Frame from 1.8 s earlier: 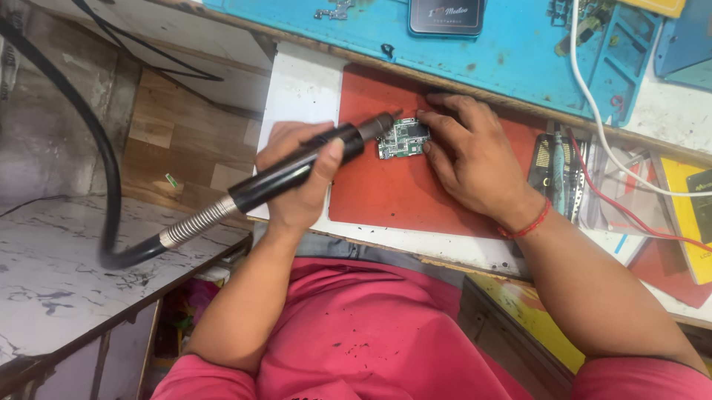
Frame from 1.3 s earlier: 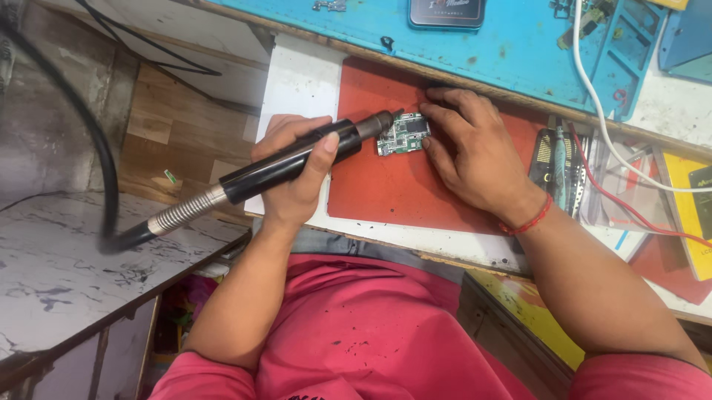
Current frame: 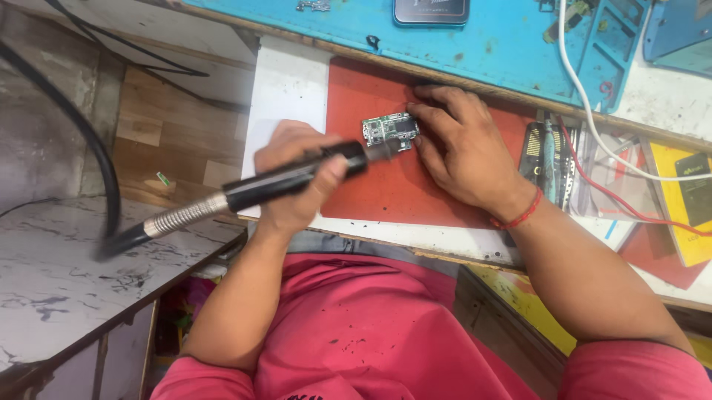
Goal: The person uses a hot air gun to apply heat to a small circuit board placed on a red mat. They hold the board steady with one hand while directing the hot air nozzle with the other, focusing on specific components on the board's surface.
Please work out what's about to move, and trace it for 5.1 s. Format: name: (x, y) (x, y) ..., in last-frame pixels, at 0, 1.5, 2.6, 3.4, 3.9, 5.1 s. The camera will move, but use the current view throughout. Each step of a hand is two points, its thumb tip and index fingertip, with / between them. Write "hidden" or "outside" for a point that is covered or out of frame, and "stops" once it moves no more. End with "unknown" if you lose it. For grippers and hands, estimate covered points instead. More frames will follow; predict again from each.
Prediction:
black hot air gun: (291, 178) (289, 181) (265, 182) (271, 183) (279, 185) (286, 186)
left hand: (337, 156)/(332, 137) (335, 158)/(333, 142) (314, 166)/(309, 146) (319, 160)/(311, 141) (330, 166)/(321, 143) (339, 168)/(327, 145)
right hand: (422, 140)/(413, 106) (423, 140)/(414, 105) (415, 159)/(410, 115) (414, 159)/(408, 116) (419, 157)/(411, 111) (415, 147)/(411, 115)

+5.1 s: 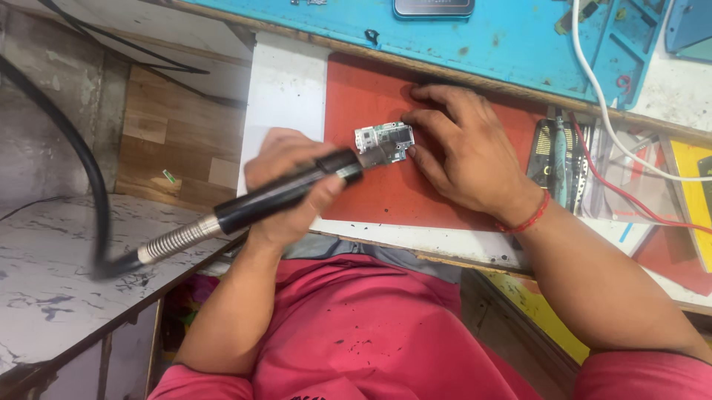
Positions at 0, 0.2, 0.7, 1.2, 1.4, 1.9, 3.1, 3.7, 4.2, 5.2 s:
black hot air gun: (283, 192) (271, 184) (280, 187) (287, 191) (289, 188) (294, 193) (284, 194) (272, 180) (272, 180) (275, 187)

